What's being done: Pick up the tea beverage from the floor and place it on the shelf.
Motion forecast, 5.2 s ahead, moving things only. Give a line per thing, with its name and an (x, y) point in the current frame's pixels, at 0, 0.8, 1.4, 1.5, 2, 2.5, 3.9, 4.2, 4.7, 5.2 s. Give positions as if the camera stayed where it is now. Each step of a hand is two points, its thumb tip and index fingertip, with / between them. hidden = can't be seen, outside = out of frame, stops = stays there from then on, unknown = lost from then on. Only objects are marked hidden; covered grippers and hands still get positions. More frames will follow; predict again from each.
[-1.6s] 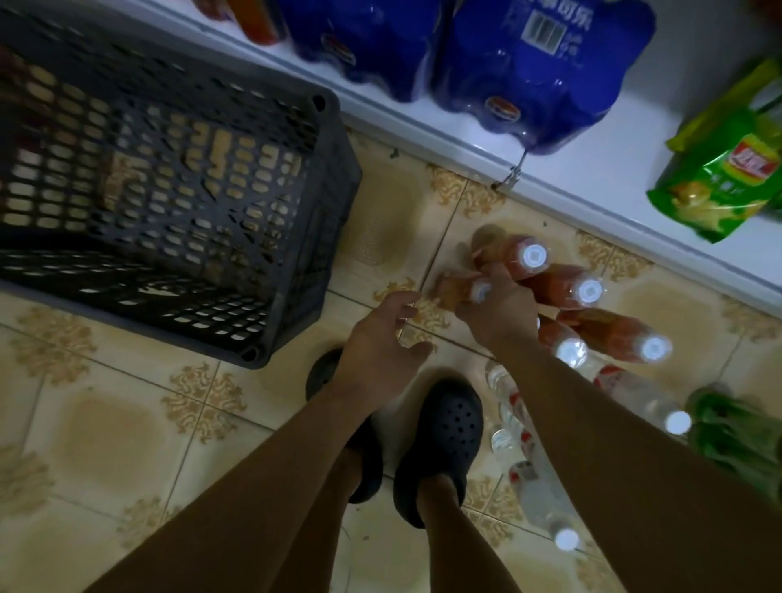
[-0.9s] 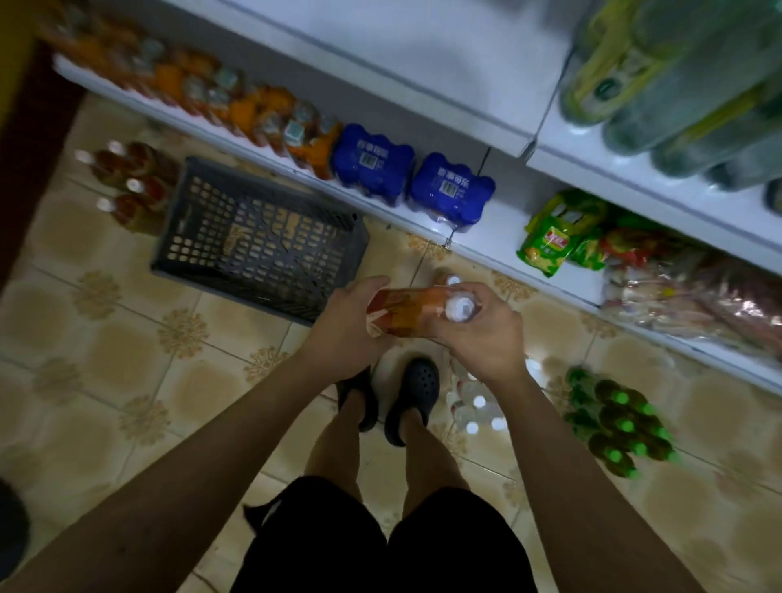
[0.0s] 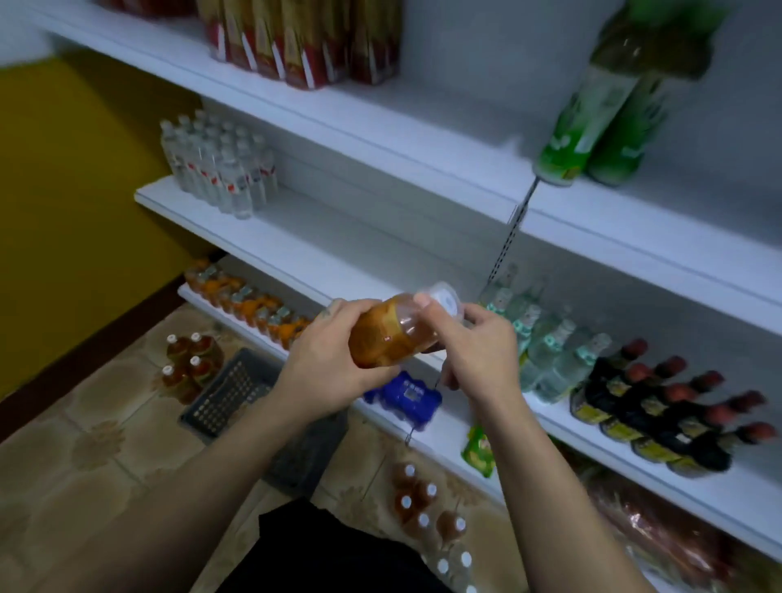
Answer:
tea bottle with gold and red label: (401, 328) (352, 114) (363, 51) (365, 51) (365, 39) (364, 40) hidden hidden hidden hidden
left hand: (403, 371)/(385, 303) (345, 85)/(352, 82) (348, 33)/(340, 20) (350, 34)/(341, 24) (338, 68)/(339, 45) (338, 71)/(336, 49) (447, 373)/(450, 344) (414, 415)/(413, 391) (388, 456)/(390, 435) (386, 467)/(385, 450)
right hand: (420, 295)/(430, 319) (330, 143)/(354, 98) (332, 70)/(361, 46) (339, 69)/(365, 46) (341, 66)/(373, 44) (338, 67)/(375, 50) (447, 371)/(468, 353) (413, 419)/(434, 408) (389, 454)/(404, 454) (401, 468)/(415, 459)

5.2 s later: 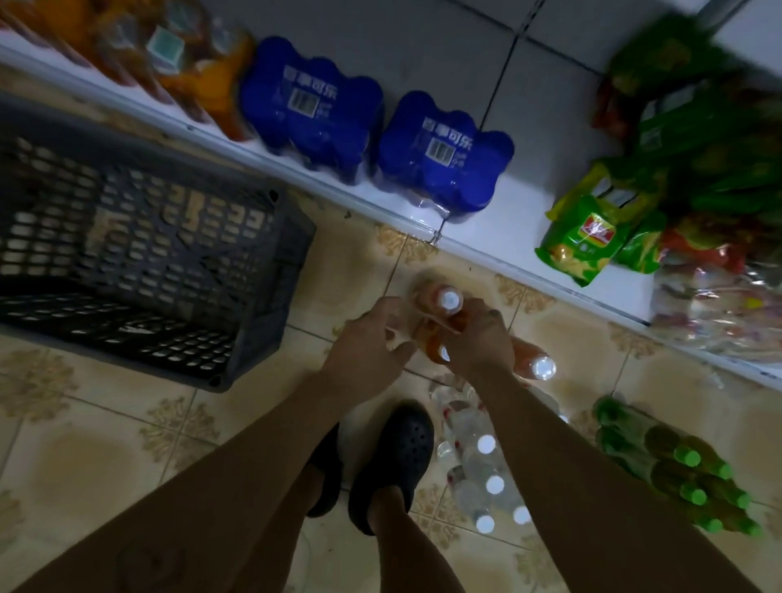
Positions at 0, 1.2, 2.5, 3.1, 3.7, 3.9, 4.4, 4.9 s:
tea bottle with gold and red label: (464, 320) (449, 414) hidden hidden hidden hidden hidden hidden
left hand: (414, 344)/(404, 302) (433, 506)/(388, 337) unknown
right hand: (440, 322)/(465, 295) (490, 451)/(513, 441) unknown

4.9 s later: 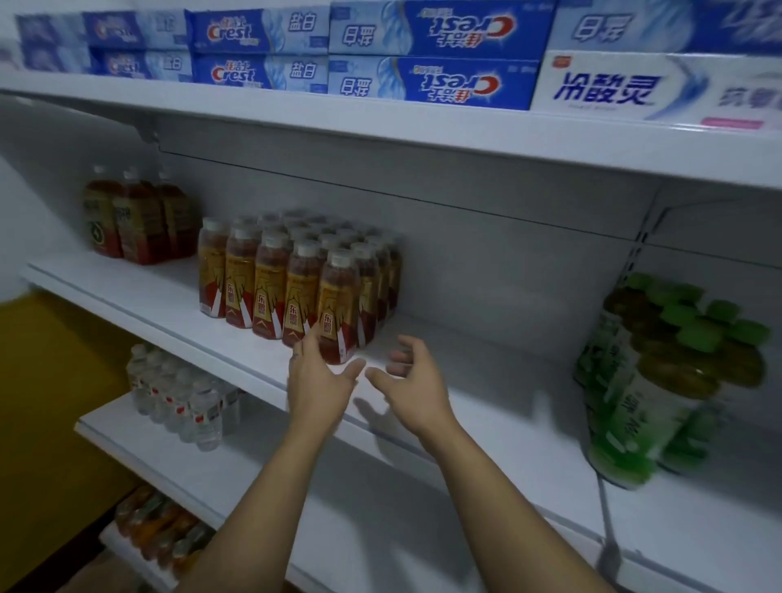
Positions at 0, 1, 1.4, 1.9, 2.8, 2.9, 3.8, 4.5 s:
left hand: (363, 362)/(320, 329) outside outside outside outside outside outside outside
right hand: (369, 371)/(399, 340) outside outside outside outside outside outside outside

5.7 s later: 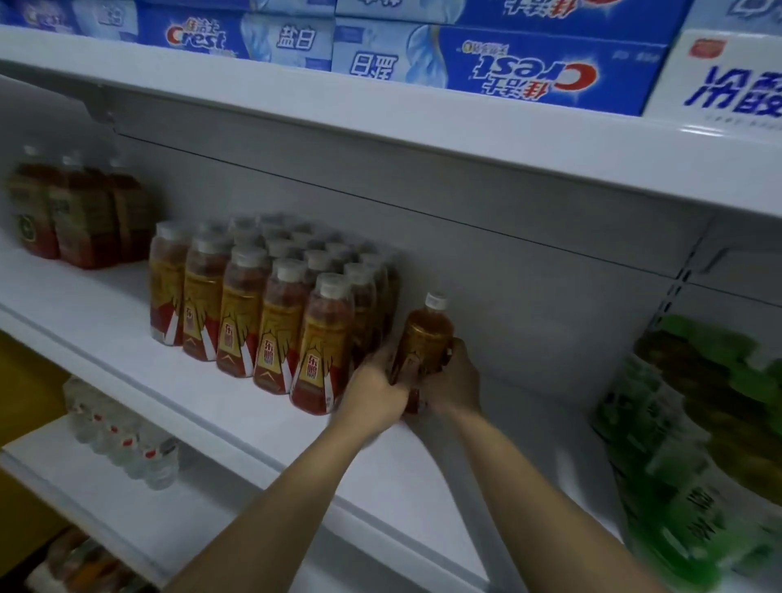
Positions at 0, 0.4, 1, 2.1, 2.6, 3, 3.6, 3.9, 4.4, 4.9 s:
small-capped amber tea bottle: (423, 348) (419, 313) (414, 305) (414, 312) stops
left hand: (418, 360)/(411, 337) (404, 354)/(403, 324) (402, 352)/(395, 326) (407, 373)/(403, 344) (512, 589)/(502, 520) outside outside outside outside outside
right hand: (412, 365)/(432, 347) (401, 328)/(429, 320) (401, 326)/(427, 324) (417, 368)/(442, 341) outside/(532, 514) outside outside outside outside outside

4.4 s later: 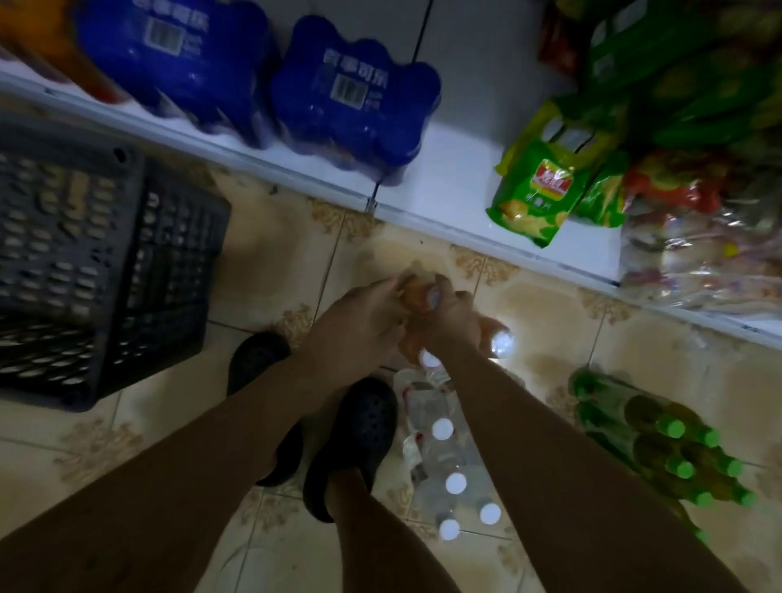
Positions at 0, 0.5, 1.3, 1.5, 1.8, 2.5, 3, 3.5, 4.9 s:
left hand: (402, 320)/(413, 269) (377, 339)/(378, 270) unknown

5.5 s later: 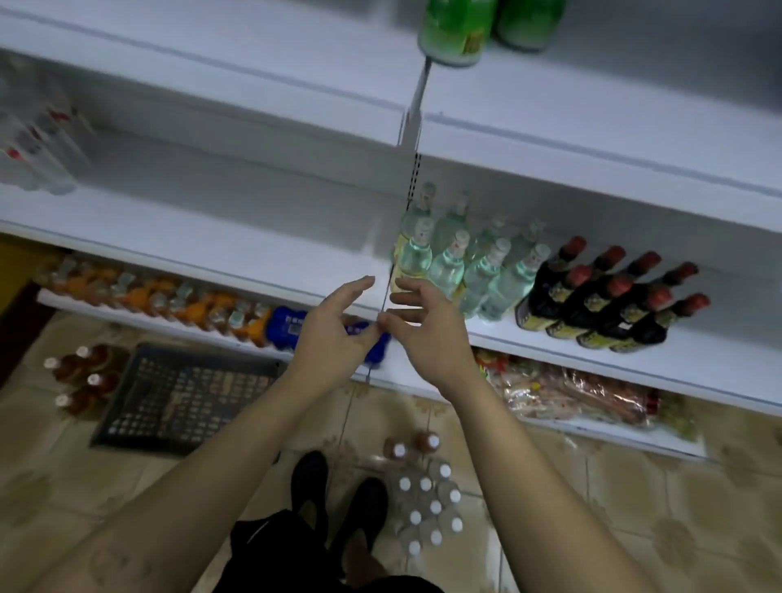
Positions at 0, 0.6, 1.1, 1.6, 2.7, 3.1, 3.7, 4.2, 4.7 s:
tea bottle with gold and red label: (395, 449) (395, 449) (395, 449) (393, 444) (364, 408) (356, 374) (315, 324) (142, 97) outside
left hand: (379, 324)/(375, 279) (350, 420)/(350, 394) (353, 441)/(351, 418) (378, 444)/(377, 424) (339, 415)/(332, 374) (349, 412)/(332, 327) (346, 425)/(281, 296) (226, 181)/(94, 92) outside
right hand: (381, 319)/(394, 286) (369, 424)/(378, 408) (379, 457)/(393, 446) (394, 454)/(402, 438) (370, 403)/(381, 401) (364, 375)/(380, 350) (353, 313)/(343, 229) (100, 80)/(142, 36) outside

